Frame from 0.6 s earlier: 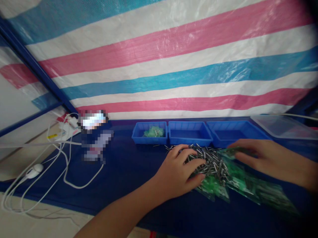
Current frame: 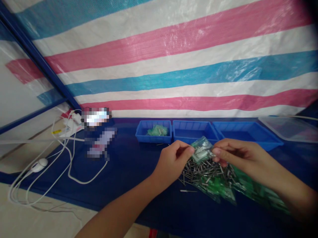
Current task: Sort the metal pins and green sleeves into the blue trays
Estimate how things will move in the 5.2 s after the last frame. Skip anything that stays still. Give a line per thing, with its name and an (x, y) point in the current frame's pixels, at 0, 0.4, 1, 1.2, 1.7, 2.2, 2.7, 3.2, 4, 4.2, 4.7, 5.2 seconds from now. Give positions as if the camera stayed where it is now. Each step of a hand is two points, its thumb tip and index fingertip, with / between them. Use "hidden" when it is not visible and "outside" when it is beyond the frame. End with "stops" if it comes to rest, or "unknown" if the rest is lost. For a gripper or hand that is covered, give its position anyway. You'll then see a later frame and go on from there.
small bag of green sleeves: (202, 151) (198, 147) (196, 147) (175, 128) (158, 130) hidden hidden hidden hidden hidden hidden hidden
small bag of green sleeves: (274, 200) (274, 200) (274, 200) (274, 200) (274, 200) (274, 200) (297, 203) (231, 156) (198, 139) (194, 136) (202, 139) (153, 119)
left hand: (193, 150)/(192, 154) (190, 146)/(187, 151) (188, 146)/(186, 144) (167, 131)/(167, 128) (156, 129)/(154, 127) (152, 130)/(148, 124) (168, 131)/(165, 124) (201, 153)/(201, 146) (188, 144)/(186, 150) (185, 142)/(184, 146) (189, 144)/(189, 138) (146, 120)/(147, 117)
right hand: (212, 157)/(211, 157) (209, 152)/(206, 150) (207, 149)/(205, 142) (223, 153)/(219, 140) (230, 166)/(224, 160) (246, 151)/(244, 149) (274, 204)/(267, 179) (216, 164)/(216, 136) (207, 139)/(202, 141) (210, 136)/(206, 138) (211, 139)/(207, 141) (243, 170)/(238, 162)

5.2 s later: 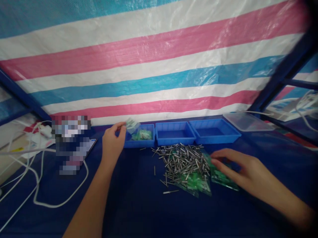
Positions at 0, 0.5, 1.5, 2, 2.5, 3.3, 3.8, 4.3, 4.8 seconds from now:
small bag of green sleeves: (132, 126) (129, 136) hidden hidden hidden hidden hidden hidden hidden
small bag of green sleeves: (222, 176) (219, 171) (169, 141) (171, 143) (139, 126) (128, 135) stops
left hand: (126, 127)/(127, 124) (128, 133)/(130, 130) (161, 145)/(163, 145) (160, 141)/(163, 140) (131, 127)/(131, 124) (176, 175)/(174, 168) (175, 188)/(173, 168) (176, 182)/(170, 170) (178, 187)/(177, 176)
right hand: (212, 164)/(209, 157) (229, 181)/(220, 167) (177, 142)/(180, 147) (179, 138)/(177, 139) (190, 146)/(188, 149) (184, 184)/(180, 184) (177, 176)/(176, 177) (178, 166)/(176, 169) (174, 154)/(169, 152)

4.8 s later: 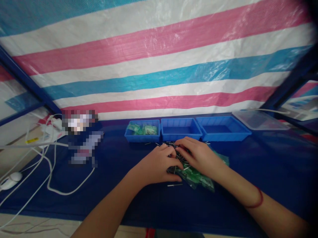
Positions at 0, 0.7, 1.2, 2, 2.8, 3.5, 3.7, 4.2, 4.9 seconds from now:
small bag of green sleeves: (187, 171) (184, 163) (181, 160) (171, 136) (175, 135) (145, 121) (136, 129) hidden hidden
left hand: (183, 180)/(181, 169) (180, 172)/(176, 167) (176, 153)/(174, 153) (164, 137)/(165, 140) (165, 136)/(169, 134) (139, 124)/(137, 117) (136, 127)/(134, 123) (142, 130)/(139, 130) (176, 150)/(174, 137)
right hand: (180, 148)/(174, 146) (178, 151)/(175, 153) (178, 148)/(175, 151) (179, 146)/(179, 145) (186, 136)/(183, 137) (189, 135)/(187, 131) (209, 152)/(206, 145) (212, 198)/(209, 177) (211, 189)/(208, 180)

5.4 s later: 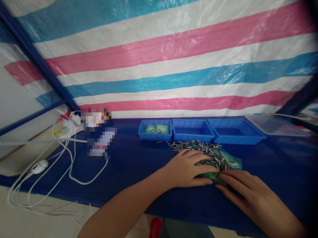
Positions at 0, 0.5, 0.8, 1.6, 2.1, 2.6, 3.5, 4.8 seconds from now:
small bag of green sleeves: (212, 177) (219, 175) (227, 175) (189, 135) (189, 137) (191, 139) (191, 137) (154, 128)
left hand: (213, 182)/(216, 172) (215, 182)/(215, 172) (215, 181)/(217, 170) (180, 135)/(181, 137) (180, 135)/(181, 136) (182, 138)/(183, 137) (186, 140)/(184, 138) (193, 152)/(197, 148)
right hand: (222, 191)/(217, 179) (231, 187)/(223, 178) (239, 184)/(232, 176) (195, 141)/(191, 141) (197, 143)/(193, 144) (197, 141)/(200, 145) (199, 138)/(196, 134) (200, 172)/(202, 168)

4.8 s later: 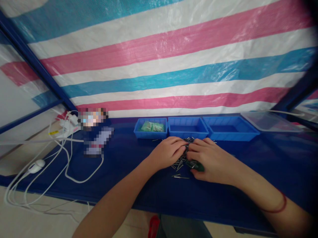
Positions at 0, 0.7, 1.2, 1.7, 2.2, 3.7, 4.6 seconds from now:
small bag of green sleeves: (196, 165) (190, 152) (178, 141) (182, 135) (182, 134) (147, 125) (147, 125)
left hand: (186, 149)/(190, 145) (185, 149)/(187, 148) (172, 136)/(174, 136) (175, 135)/(174, 137) (175, 134)/(175, 135) (205, 173)/(201, 162) (199, 153)/(197, 151)
right hand: (193, 169)/(195, 164) (190, 146)/(187, 147) (185, 145)/(183, 139) (188, 138)/(188, 143) (190, 136)/(187, 135) (232, 195)/(219, 187) (253, 192)/(234, 181)

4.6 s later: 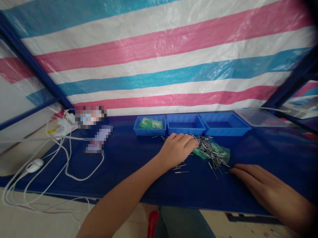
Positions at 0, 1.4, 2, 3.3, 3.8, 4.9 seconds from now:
small bag of green sleeves: (200, 152) (178, 133) (179, 124) (158, 122) (151, 123) (151, 123)
small bag of green sleeves: (220, 153) (220, 153) (220, 153) (220, 153) (221, 150) (182, 126)
left hand: (196, 147)/(195, 146) (166, 125)/(168, 128) (169, 124)/(168, 124) (158, 123)/(159, 118) (205, 166)/(202, 144) (173, 129)/(175, 134)
right hand: (245, 181)/(228, 172) (185, 144)/(186, 139) (189, 125)/(185, 130) (217, 133)/(216, 135) (214, 138)/(218, 140) (188, 128)/(186, 125)

